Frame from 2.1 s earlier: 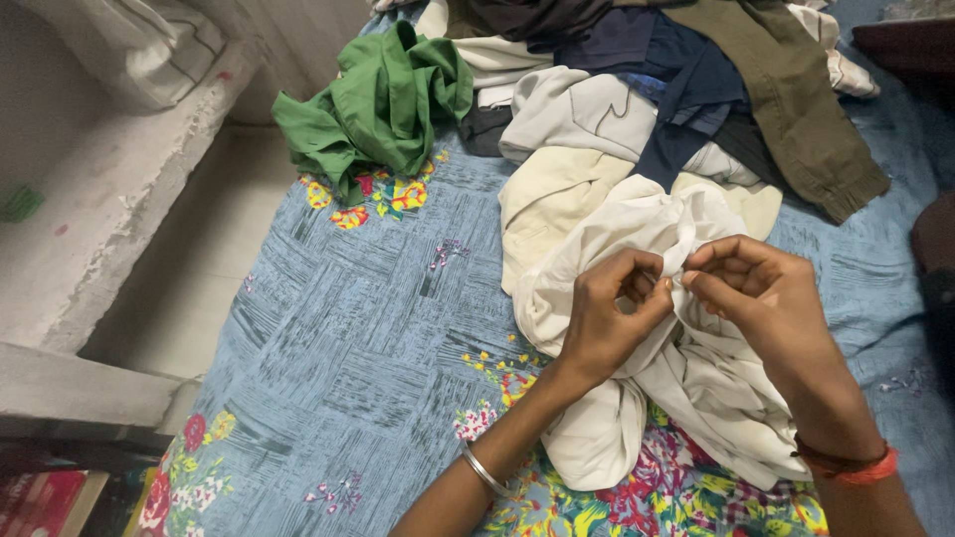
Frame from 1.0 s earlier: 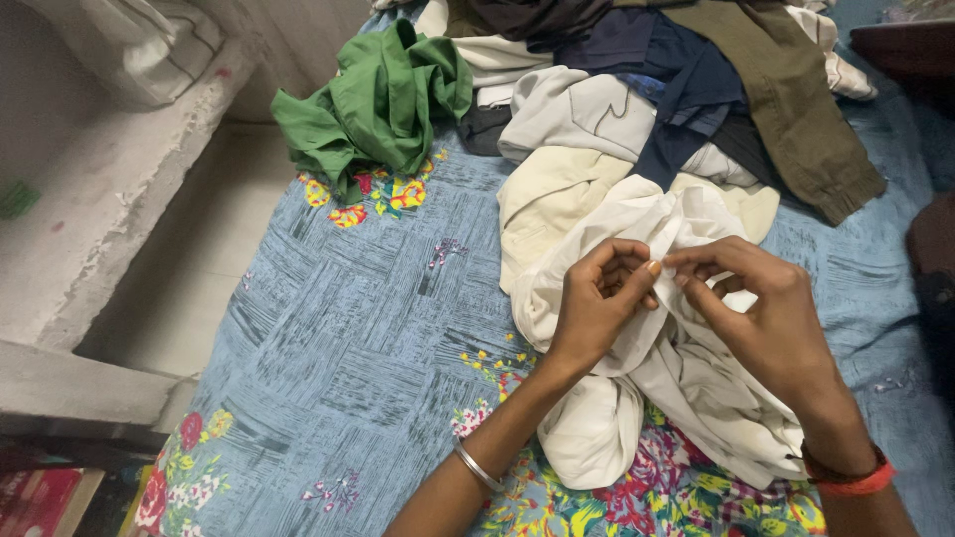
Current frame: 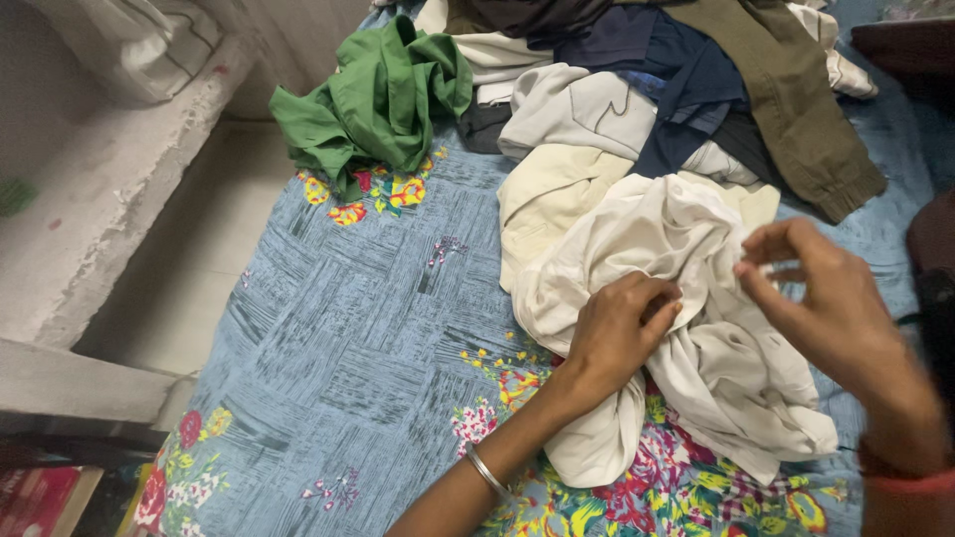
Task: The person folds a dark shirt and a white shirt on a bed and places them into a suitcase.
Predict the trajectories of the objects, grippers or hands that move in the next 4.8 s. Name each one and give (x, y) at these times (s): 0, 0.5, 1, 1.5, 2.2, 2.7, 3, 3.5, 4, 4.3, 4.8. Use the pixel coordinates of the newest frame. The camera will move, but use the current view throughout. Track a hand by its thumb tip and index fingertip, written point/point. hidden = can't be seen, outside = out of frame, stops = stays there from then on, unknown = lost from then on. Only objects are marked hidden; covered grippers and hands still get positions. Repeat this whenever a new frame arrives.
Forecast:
white button-up shirt: (668, 325) (667, 324) (671, 329) (668, 329) (667, 329) (662, 329) (665, 331) (668, 328) (667, 326) (668, 327) (682, 305)
left hand: (676, 309)/(671, 294) (691, 318)/(688, 294) (686, 313)/(670, 310) (685, 306)/(674, 308) (675, 293)/(673, 293) (672, 288)/(671, 291) (670, 288)/(670, 291) (688, 293)/(674, 287) (686, 292)/(694, 268) (689, 298)/(689, 273) (664, 312)/(651, 280)
right hand: (737, 277)/(754, 253) (704, 309)/(730, 298) (694, 319)/(720, 313) (697, 308)/(708, 307) (691, 304)/(700, 299) (679, 307)/(688, 292) (685, 307)/(689, 293) (712, 304)/(704, 298) (705, 307)/(728, 275) (711, 286)/(720, 277) (778, 233)/(774, 215)

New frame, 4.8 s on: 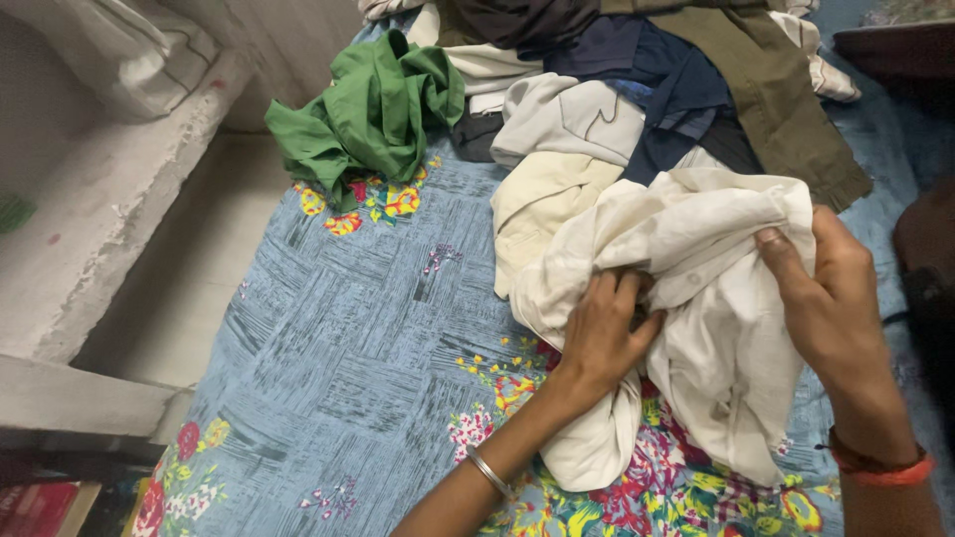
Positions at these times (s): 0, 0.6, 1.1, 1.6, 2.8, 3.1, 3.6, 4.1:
white button-up shirt: (675, 306) (692, 306) (690, 311) (683, 311) (653, 329) (655, 330) stops
left hand: (658, 314)/(644, 282) (609, 245)/(609, 226) (599, 245)/(600, 236) (619, 324)/(624, 304) (661, 287)/(651, 293) (663, 291)/(652, 276) (660, 309)/(646, 289) (674, 304)/(674, 280)
right hand: (765, 233)/(760, 216) (776, 218)/(777, 212) (775, 216)/(770, 209) (787, 213)/(779, 216) (676, 296)/(687, 258) (691, 294)/(708, 275) (668, 306)/(684, 293) (680, 288)/(707, 284)

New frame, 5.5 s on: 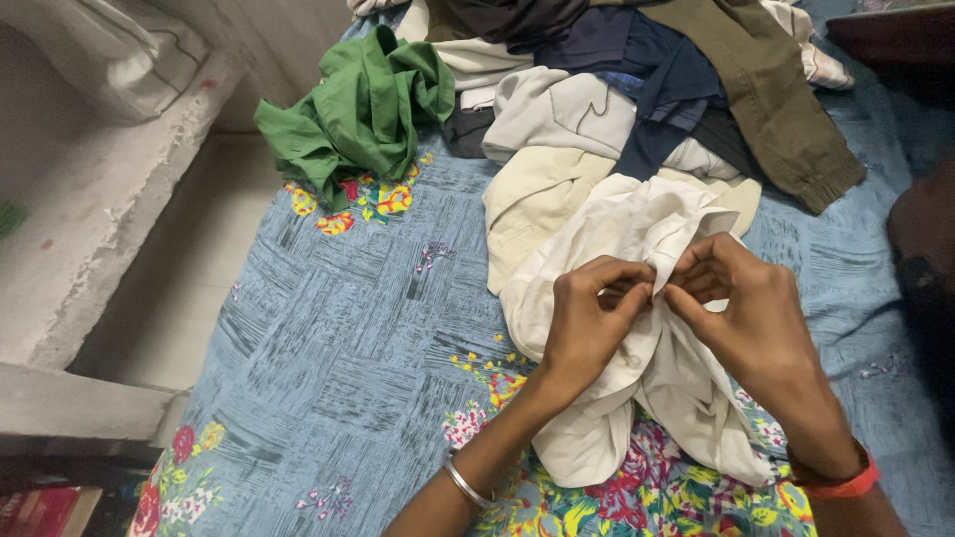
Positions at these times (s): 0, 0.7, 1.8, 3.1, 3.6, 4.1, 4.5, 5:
left hand: (649, 286)/(651, 274) (645, 277)/(642, 277) (642, 284)/(647, 289) (649, 293)/(659, 302) (653, 284)/(647, 283) (626, 269)/(621, 271) (625, 260)/(618, 255) (658, 285)/(655, 271)
right hand: (670, 289)/(682, 267) (660, 296)/(672, 271) (656, 309)/(665, 285) (661, 327)/(662, 294) (664, 312)/(670, 298) (672, 298)/(690, 290) (677, 295)/(687, 275) (669, 297)/(677, 276)

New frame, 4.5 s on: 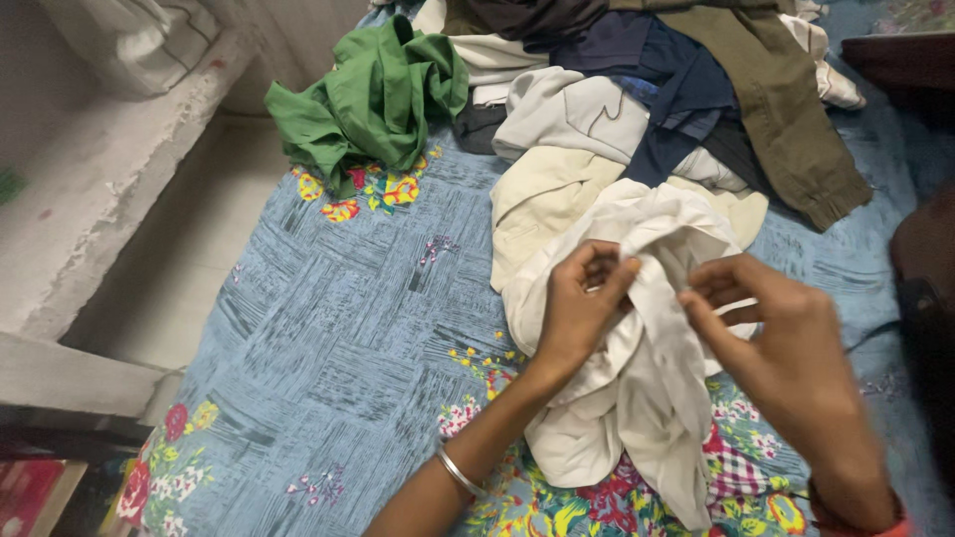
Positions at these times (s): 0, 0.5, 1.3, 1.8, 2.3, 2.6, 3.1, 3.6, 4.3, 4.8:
left hand: (636, 265)/(630, 261) (669, 292)/(666, 278) (666, 295)/(661, 264) (677, 295)/(689, 269) (680, 291)/(685, 266) (687, 296)/(693, 275) (674, 291)/(672, 275) (682, 292)/(678, 274) (663, 285)/(666, 281) (666, 288)/(668, 284)
right hand: (690, 303)/(700, 283) (680, 304)/(689, 285) (684, 314)/(688, 292) (691, 306)/(707, 283) (711, 293)/(724, 287) (699, 292)/(706, 289) (708, 302)/(698, 288) (688, 301)/(699, 284) (686, 297)/(690, 285) (687, 296)/(680, 292)

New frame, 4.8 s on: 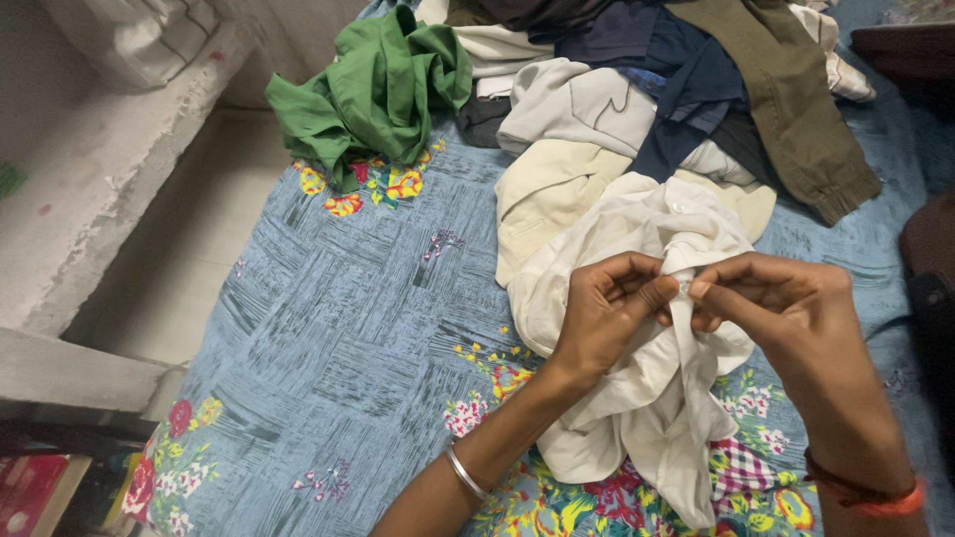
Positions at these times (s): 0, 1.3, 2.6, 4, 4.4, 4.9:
left hand: (675, 285)/(678, 281) (683, 280)/(677, 274) (682, 292)/(675, 287) (683, 318)/(664, 320) (675, 305)/(659, 318) (685, 331)/(672, 322)
right hand: (698, 294)/(690, 290) (707, 288)/(694, 292) (696, 292)/(707, 281) (721, 246)/(731, 224) (700, 344)/(725, 333) (736, 312)/(745, 301)

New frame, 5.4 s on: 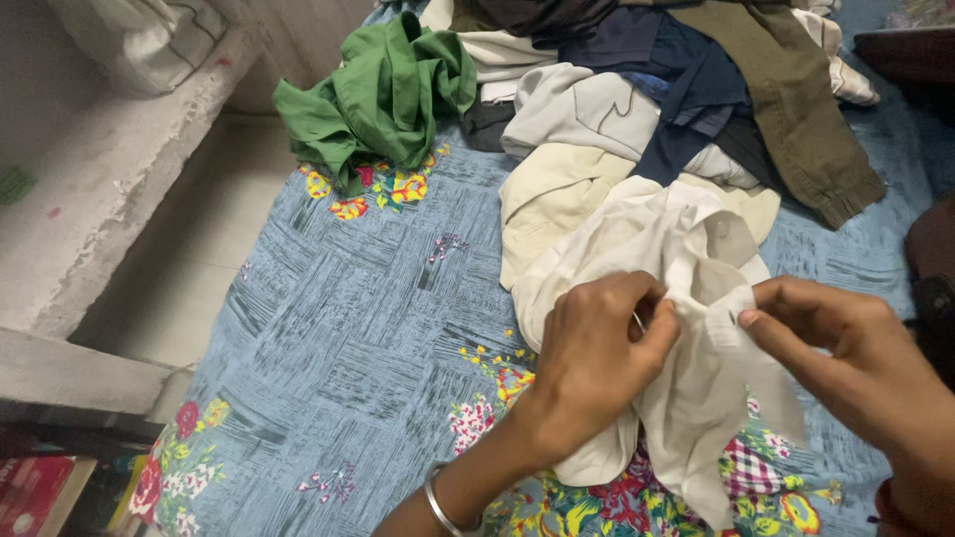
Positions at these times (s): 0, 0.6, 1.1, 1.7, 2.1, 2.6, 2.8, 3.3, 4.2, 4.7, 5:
left hand: (671, 309)/(661, 300) (709, 315)/(691, 331) (719, 315)/(702, 318) (710, 306)/(690, 306) (705, 304)/(677, 303) (688, 295)/(667, 293) (688, 296)/(681, 300) (696, 301)/(677, 298) (674, 281)/(672, 308) (689, 291)/(684, 310) (666, 336)/(651, 384)
right hand: (744, 323)/(738, 323) (747, 324)/(752, 308) (733, 332)/(744, 314) (732, 335)/(741, 314) (734, 337)/(730, 310) (702, 317)/(709, 297) (702, 319)/(705, 305) (696, 308)/(713, 295) (690, 319)/(705, 295) (715, 307)/(701, 288) (735, 279)/(776, 222)

